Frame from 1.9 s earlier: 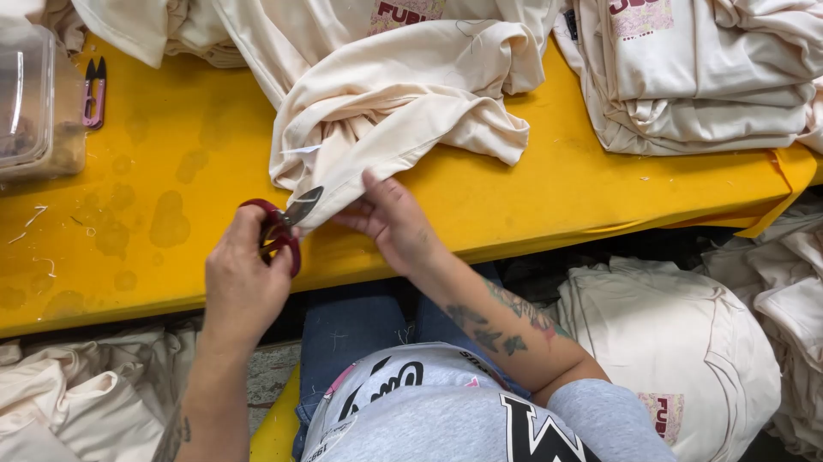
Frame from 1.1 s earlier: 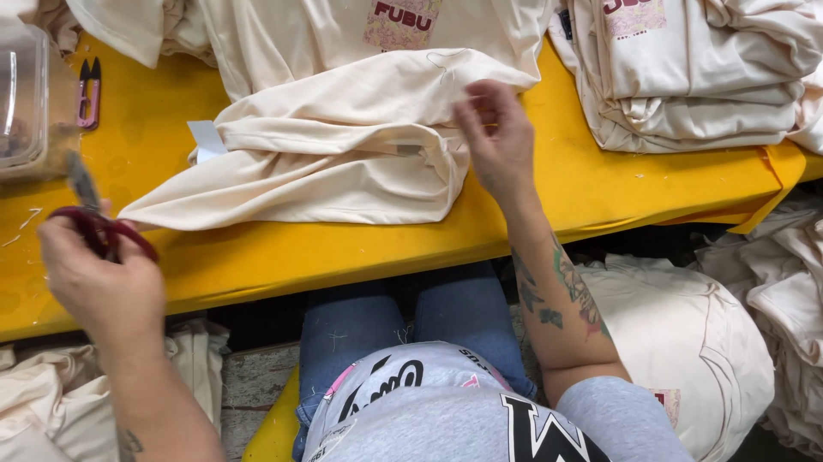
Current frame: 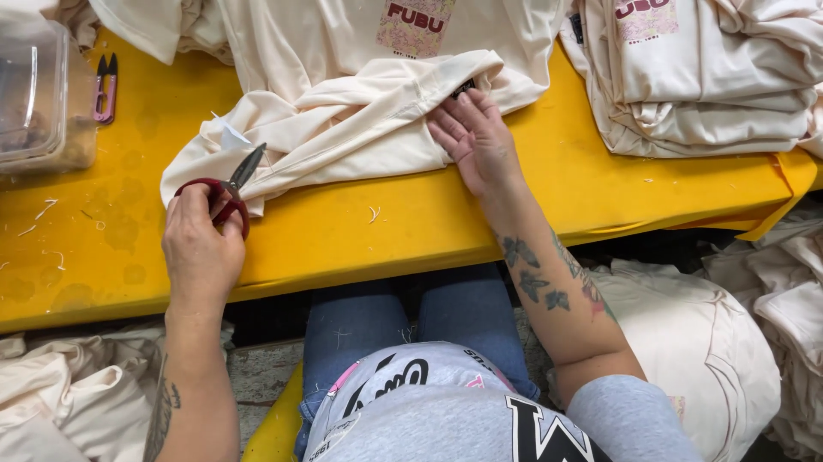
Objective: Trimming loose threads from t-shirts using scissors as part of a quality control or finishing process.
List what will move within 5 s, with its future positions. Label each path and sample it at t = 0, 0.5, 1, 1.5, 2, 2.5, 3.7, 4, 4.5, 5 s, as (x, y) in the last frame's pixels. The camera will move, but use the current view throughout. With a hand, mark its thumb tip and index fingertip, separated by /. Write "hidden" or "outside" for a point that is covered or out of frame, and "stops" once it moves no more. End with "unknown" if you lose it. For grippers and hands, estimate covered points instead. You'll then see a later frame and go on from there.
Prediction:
red-handled scissors: (230, 190) (256, 186) (316, 144) (368, 129) (370, 135) (367, 129) (368, 135) (367, 132) (381, 128) (459, 300)
cream FUBU t-shirt: (366, 90) (371, 89) (376, 87) (375, 85) (374, 87) (374, 84) (373, 86) (372, 84) (376, 84) (382, 111)
left hand: (229, 215)/(214, 200) (247, 211)/(235, 191) (307, 185)/(295, 145) (345, 168)/(348, 135) (348, 171)/(345, 151) (342, 169)/(345, 133) (348, 179)/(347, 149) (348, 176)/(347, 137) (383, 153)/(372, 130) (434, 300)/(449, 281)
right hand: (462, 97)/(464, 93) (448, 93)/(446, 88) (431, 102)/(433, 85) (426, 105)/(427, 85) (426, 105)/(426, 85) (421, 111)/(427, 83) (411, 113)/(422, 88) (410, 115)/(420, 89) (406, 138)/(404, 101) (496, 132)/(505, 100)

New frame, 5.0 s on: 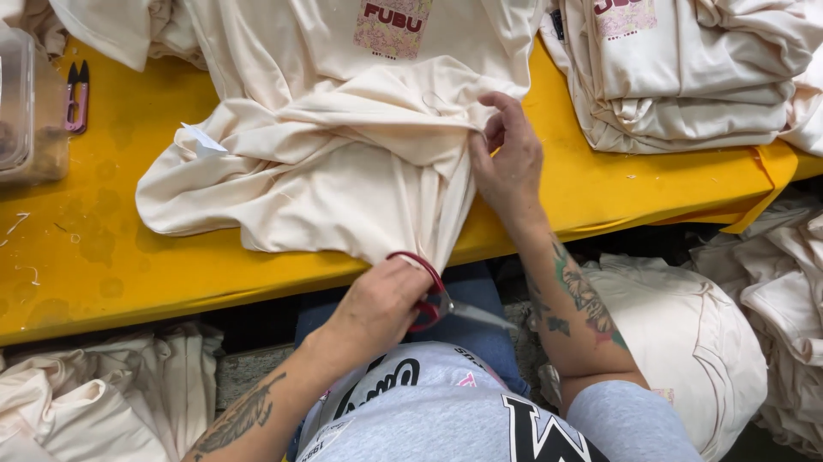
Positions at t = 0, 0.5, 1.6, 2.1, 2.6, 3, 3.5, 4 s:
red-handled scissors: (444, 304) (418, 323) (229, 237) (230, 238) (229, 241) (234, 244) (256, 239) (280, 227)
cream FUBU t-shirt: (360, 115) (357, 127) (353, 103) (349, 106) stops
left hand: (419, 304)/(432, 285) (394, 329)/(406, 309) (251, 253)/(231, 236) (256, 254)/(237, 237) (261, 259)/(245, 243) (265, 261)/(249, 242) (251, 275)/(240, 241) (260, 265)/(257, 229)
right hand: (477, 133)/(485, 101) (389, 115)/(395, 109) (467, 60)/(434, 60) (437, 85)/(416, 73) (403, 127)/(411, 100) (390, 144)/(361, 147) (332, 203)/(331, 180) (336, 203)/(337, 183)

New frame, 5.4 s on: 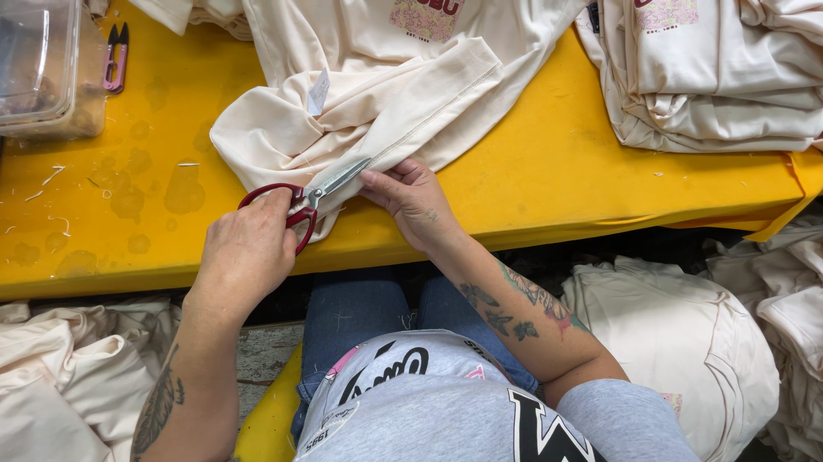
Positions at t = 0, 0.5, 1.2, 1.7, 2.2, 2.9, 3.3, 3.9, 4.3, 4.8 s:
red-handled scissors: (312, 195) (316, 187) (321, 184) (319, 187) (334, 173) (338, 171) (326, 161) (330, 165) (341, 161) (343, 163)
left hand: (281, 230)/(288, 199) (289, 226)/(290, 186) (290, 224)/(296, 187) (286, 222)/(294, 192) (307, 209)/(310, 169) (306, 203)/(312, 176) (306, 202)/(308, 166) (295, 194)/(302, 164) (304, 188)/(312, 164) (312, 195)/(318, 172)
right hand: (361, 176)/(364, 160) (374, 170)/(376, 157) (371, 172)/(374, 158) (388, 155)/(391, 143) (389, 158)/(393, 144) (387, 161)/(393, 144) (386, 160)/(393, 140) (386, 162)/(395, 136) (383, 164)/(391, 139) (381, 165)/(389, 139)

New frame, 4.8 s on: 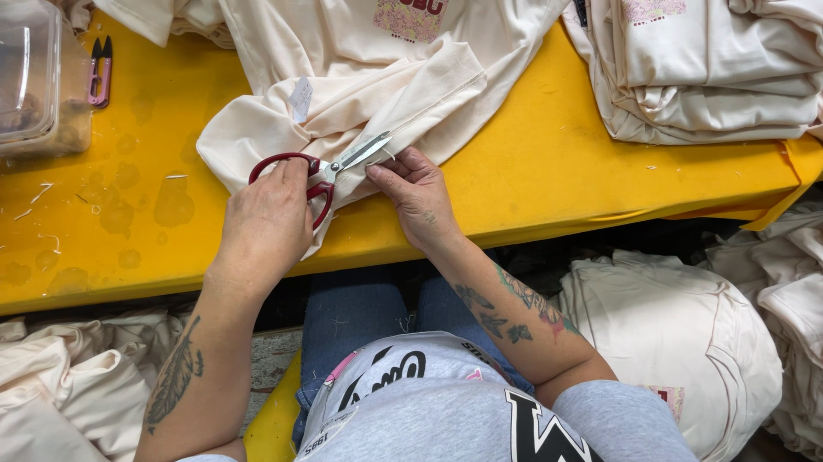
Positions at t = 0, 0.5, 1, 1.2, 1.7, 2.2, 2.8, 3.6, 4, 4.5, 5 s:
red-handled scissors: (329, 169) (332, 169) (332, 165) (326, 157) (331, 168) (348, 175) (346, 180) (336, 169) (280, 134) (202, 137) (296, 57)
cream FUBU t-shirt: (365, 83) (364, 85) (366, 84) (366, 84) (365, 85) (366, 86) (364, 87) (366, 85) (372, 127) (366, 119) (351, 107)
left hand: (298, 202)/(304, 180) (301, 204)/(304, 175) (300, 200)/(305, 176) (300, 197)/(301, 155) (303, 207)/(306, 166) (314, 210)/(321, 176) (317, 218)/(322, 183) (313, 208)/(313, 168) (277, 180)/(263, 141) (209, 167)/(185, 149) (307, 77)/(288, 62)
right hand: (368, 169)/(375, 142) (366, 170)/(370, 143) (364, 170)/(371, 142) (365, 168)/(373, 138) (407, 143)/(409, 132) (396, 160)/(401, 140) (390, 164)/(395, 143) (389, 165)/(398, 137) (362, 390)/(343, 379) (505, 48)/(539, 34) (379, 77)/(395, 57)

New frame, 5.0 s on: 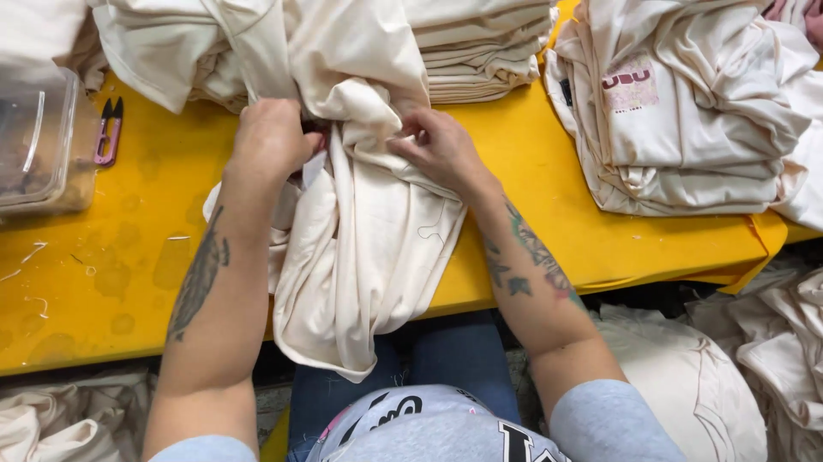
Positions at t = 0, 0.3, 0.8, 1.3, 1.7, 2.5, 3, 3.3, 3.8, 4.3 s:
red-handled scissors: (312, 131) (290, 121) (278, 124) (278, 124) (278, 124) (278, 124) (288, 153) (311, 135) (408, 111) (411, 113)
left hand: (316, 141)/(298, 126) (280, 143)/(273, 122) (379, 142)/(366, 144) (354, 131)/(353, 117) (310, 98)/(297, 63) (316, 111)/(321, 95) (268, 187)/(236, 172) (263, 174)/(254, 140) (316, 141)/(333, 96) (324, 141)/(342, 108)
right hand: (388, 148)/(403, 130) (401, 160)/(408, 154) (395, 174)/(398, 162) (400, 132)/(402, 123) (422, 130)/(416, 131) (424, 116)/(434, 90) (422, 114)/(437, 102) (408, 123)/(424, 96) (405, 129)/(411, 104) (404, 131)/(410, 108)

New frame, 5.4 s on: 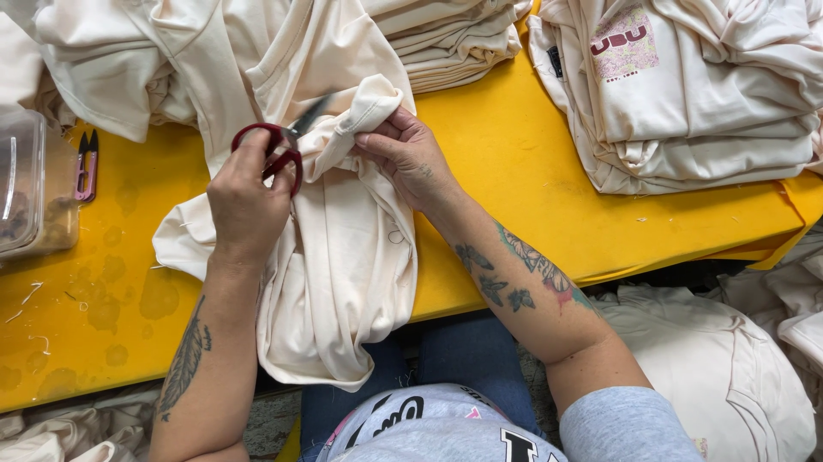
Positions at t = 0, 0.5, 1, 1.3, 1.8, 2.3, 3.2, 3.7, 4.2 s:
red-handled scissors: (288, 136) (273, 140) (267, 140) (275, 144) (269, 142) (194, 125) (159, 186) stops
cream FUBU t-shirt: (328, 182) (326, 190) (324, 194) (325, 203) (325, 205) (331, 182) (326, 167) (317, 159) (353, 189)
left hand: (284, 163)/(274, 133) (310, 155)/(281, 142) (299, 153)/(274, 145) (322, 159)/(294, 146) (317, 160)/(296, 149) (223, 134)/(195, 130) (101, 91)/(77, 71) outside (325, 140)/(325, 126)
right hand: (352, 138)/(357, 104) (336, 170)/(338, 139) (353, 133)/(356, 123) (336, 150)/(342, 136) (333, 164)/(342, 139) (494, 57)/(472, 54) (316, 203)/(319, 177) (324, 197)/(322, 176) (352, 124)/(347, 103)

